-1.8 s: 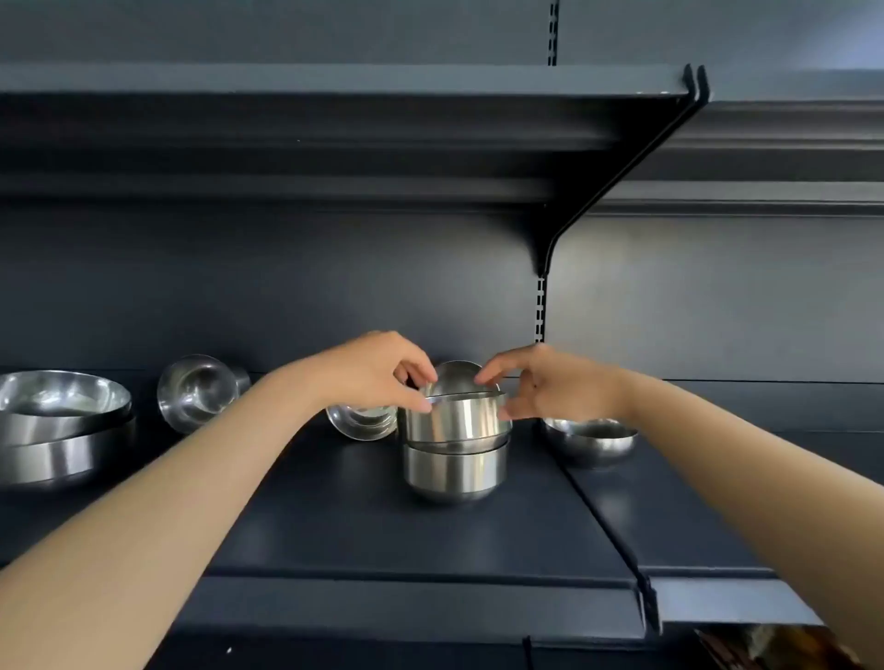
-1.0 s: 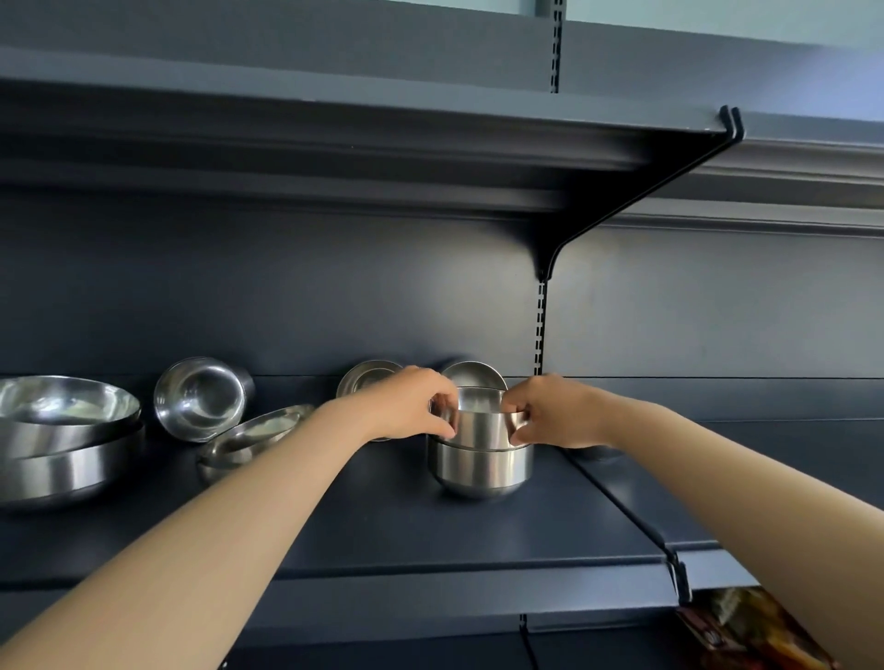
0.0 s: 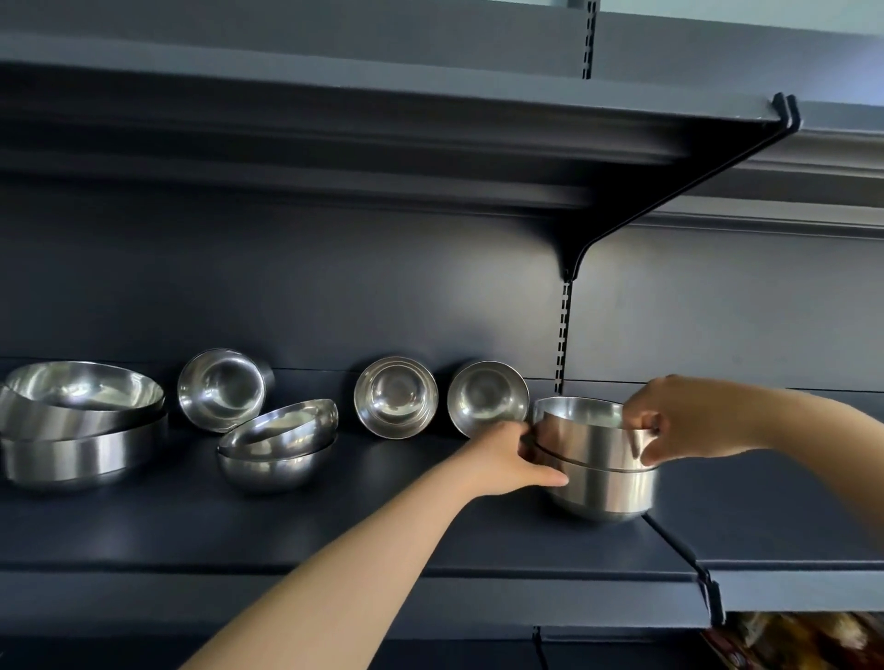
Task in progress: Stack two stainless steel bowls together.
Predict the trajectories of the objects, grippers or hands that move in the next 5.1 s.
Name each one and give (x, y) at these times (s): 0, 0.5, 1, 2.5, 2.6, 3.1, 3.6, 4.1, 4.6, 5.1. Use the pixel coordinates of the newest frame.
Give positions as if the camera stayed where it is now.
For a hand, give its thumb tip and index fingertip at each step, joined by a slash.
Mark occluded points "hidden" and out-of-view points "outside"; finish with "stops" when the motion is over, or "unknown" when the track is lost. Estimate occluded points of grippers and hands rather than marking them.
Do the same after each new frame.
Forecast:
straight-sided steel bowl: (597, 489) (559, 476) stops
small steel bowl: (396, 398) (396, 398) (396, 398) (377, 409) (379, 411) (350, 405) stops
small steel bowl: (488, 397) (488, 397) (488, 397) (488, 397) (488, 397) (472, 399) (474, 400) (450, 408) stops
left hand: (567, 483)/(554, 449) (416, 470)/(423, 430) (387, 458)/(388, 434) (354, 400)/(351, 397) (361, 391)/(348, 397) (418, 405)/(437, 380) (430, 417)/(443, 395) (410, 397)/(417, 390) (410, 397)/(418, 395) (422, 382)/(424, 385)
right hand: (634, 459)/(643, 452) (425, 430)/(419, 427) (426, 416)/(424, 415) (413, 415)/(408, 404) (405, 414)/(402, 404) (484, 383)/(481, 365) (503, 400)/(500, 383) (491, 395)/(481, 387) (499, 404)/(488, 404) (494, 389)/(484, 392)

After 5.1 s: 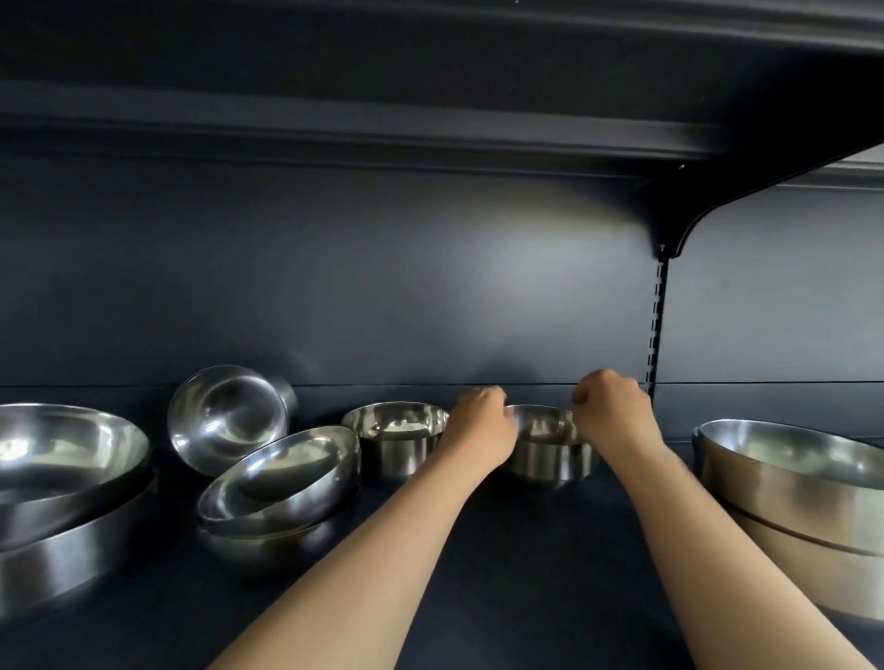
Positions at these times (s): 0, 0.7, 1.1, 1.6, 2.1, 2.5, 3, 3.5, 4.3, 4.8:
rounded steel bowl: (279, 479) (304, 469) (307, 479) (311, 475) (393, 486) (540, 496) (547, 489) (587, 488) stops
rounded steel bowl: (272, 546) (272, 546) (272, 546) (270, 545) (347, 569) (517, 590) (525, 582) (500, 577) (458, 568) (458, 568)
straight-sided steel bowl: (66, 467) (66, 467) (66, 467) (66, 467) (66, 467) (66, 467) (66, 467) (118, 448) (114, 465) (110, 463)
left hand: (502, 400)/(499, 402) (216, 506)/(247, 472) (224, 496)/(248, 481) (228, 529)/(211, 528) (314, 553)/(290, 551) (482, 570)/(469, 558) (489, 541)/(499, 536) (20, 477)/(64, 447) outside outside/(18, 445)
right hand: (598, 406)/(580, 409) (311, 499)/(284, 482) (285, 516)/(282, 520) (286, 528)/(281, 523) (389, 555)/(383, 550) (558, 565)/(555, 558) (559, 552)/(555, 542) (107, 533)/(102, 500) (13, 497)/(6, 506) outside/(25, 502)

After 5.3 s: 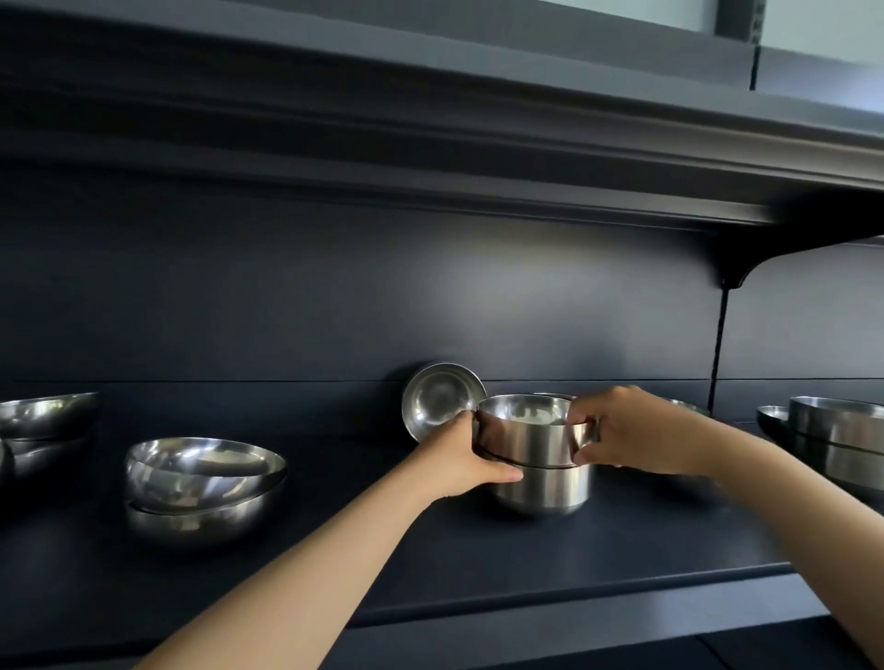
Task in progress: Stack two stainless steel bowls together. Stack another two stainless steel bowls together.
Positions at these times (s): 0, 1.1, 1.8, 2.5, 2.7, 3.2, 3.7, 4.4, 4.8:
straight-sided steel bowl: (535, 428) (600, 423) stops
straight-sided steel bowl: (540, 486) (615, 476) stops
steel bowl: (443, 401) (437, 406) (458, 407) (436, 386) (426, 383) (447, 439) (467, 466) (480, 464) (480, 464)
rounded steel bowl: (204, 471) (204, 471) (204, 471) (204, 471) (204, 471) (204, 471) (204, 471) (245, 470) (271, 469)
left hand: (522, 477)/(497, 428) (383, 423)/(399, 395) (397, 435)/(442, 398) (424, 413)/(415, 400) (421, 403)/(408, 394) (437, 459)/(427, 454) (453, 480)/(451, 472) (151, 487)/(178, 450) (154, 497)/(174, 478)
right hand: (571, 458)/(574, 448) (447, 400)/(439, 385) (465, 414)/(466, 392) (420, 413)/(437, 380) (431, 415)/(433, 388) (467, 453)/(466, 453) (489, 483)/(489, 481) (305, 458)/(288, 440) (186, 501)/(180, 496)

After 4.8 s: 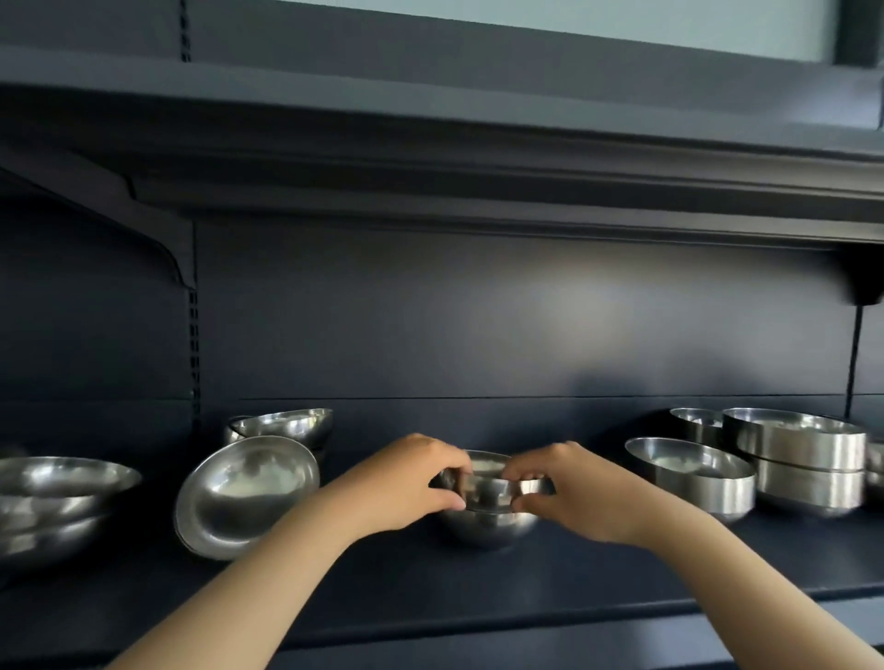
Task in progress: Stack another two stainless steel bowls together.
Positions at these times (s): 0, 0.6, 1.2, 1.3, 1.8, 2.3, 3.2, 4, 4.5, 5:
rounded steel bowl: (488, 478) (489, 475) (481, 476) (483, 477) (556, 465) (612, 460) stops
rounded steel bowl: (489, 525) (488, 528) (485, 528) (487, 528) (568, 508) (541, 500) (485, 484) stops
shallow steel bowl: (246, 495) (246, 495) (246, 495) (246, 495) (246, 495) (246, 495) (276, 488) (418, 474) (372, 459) (372, 459)
small rounded steel bowl: hidden hidden hidden hidden hidden hidden (275, 446) (275, 446) (288, 451) (300, 456)
left hand: (469, 498)/(473, 482) (467, 518)/(474, 501) (461, 523)/(461, 510) (458, 523)/(456, 511) (541, 501)/(540, 490) (347, 495)/(372, 460) (237, 519)/(256, 520) (410, 482)/(414, 482) (306, 414)/(319, 400) (255, 437)/(260, 411)
right hand: (507, 501)/(497, 497) (508, 504)/(504, 506) (507, 509)/(500, 508) (512, 517)/(502, 509) (591, 501)/(588, 491) (440, 500)/(426, 478) (309, 529)/(303, 528) (471, 479)/(467, 485) (350, 413)/(345, 411) (270, 431)/(264, 424)

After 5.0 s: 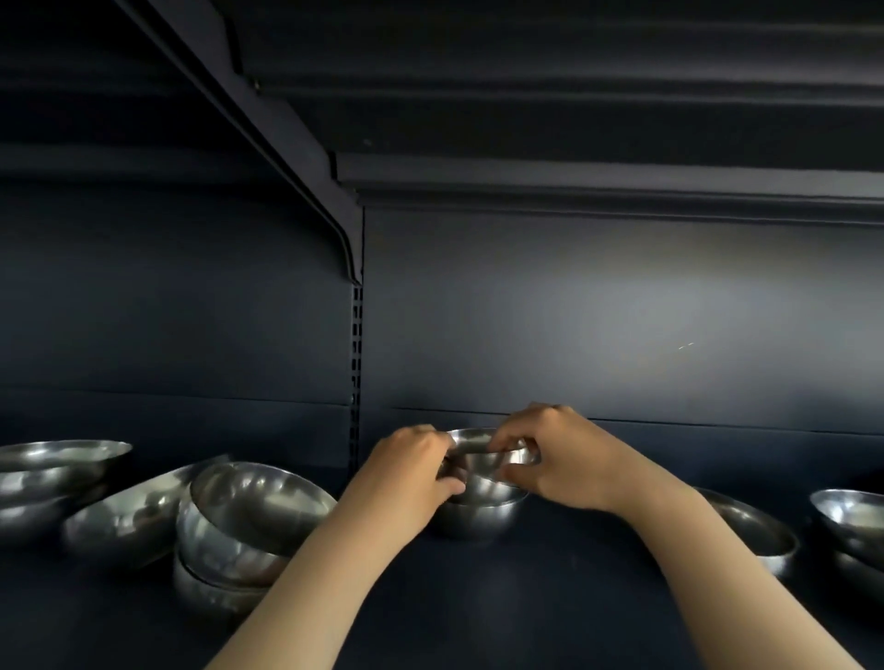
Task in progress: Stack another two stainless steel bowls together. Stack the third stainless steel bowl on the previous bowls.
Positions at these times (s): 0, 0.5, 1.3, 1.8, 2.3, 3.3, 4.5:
left hand: (470, 467)/(466, 433) (471, 468)/(456, 437) (467, 474)/(447, 451) (469, 479)/(448, 461) (473, 484)/(433, 448) (486, 492)/(443, 462) (445, 508)/(447, 457)
right hand: (494, 463)/(481, 452) (498, 462)/(490, 457) (507, 437)/(503, 431) (506, 439)/(502, 432) (501, 443)/(497, 439) (506, 464)/(506, 464) (464, 459)/(455, 458)

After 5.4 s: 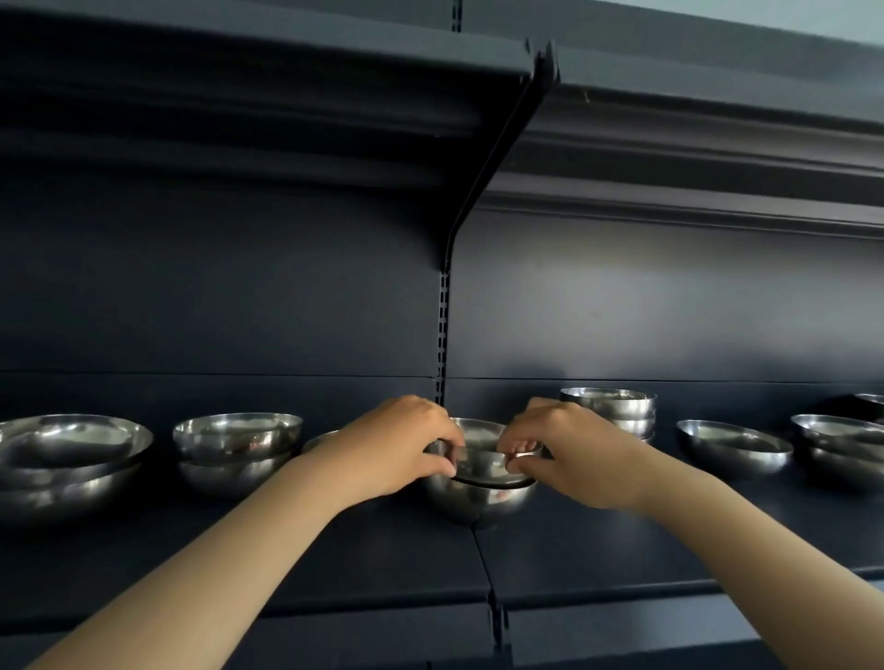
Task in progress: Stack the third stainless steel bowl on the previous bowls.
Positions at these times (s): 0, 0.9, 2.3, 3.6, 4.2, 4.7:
rounded steel bowl: (482, 452) (475, 449) (628, 452) stops
rounded steel bowl: (479, 500) (479, 502) hidden (543, 493) stops
shallow steel bowl: (319, 442) hidden (371, 460) hidden (373, 433) (373, 433)
rounded steel bowl: (238, 434) (238, 434) (238, 434) (253, 437) (263, 431) (268, 433)
left hand: (462, 466)/(466, 458) (441, 492)/(444, 472) (355, 471)/(367, 440) (189, 444)/(211, 417) (204, 447)/(211, 447) (204, 462)/(206, 457)
right hand: (501, 457)/(487, 449) (506, 492)/(495, 470) (453, 452)/(432, 435) (266, 431)/(248, 411) (247, 439)/(242, 443) (252, 466)/(251, 452)

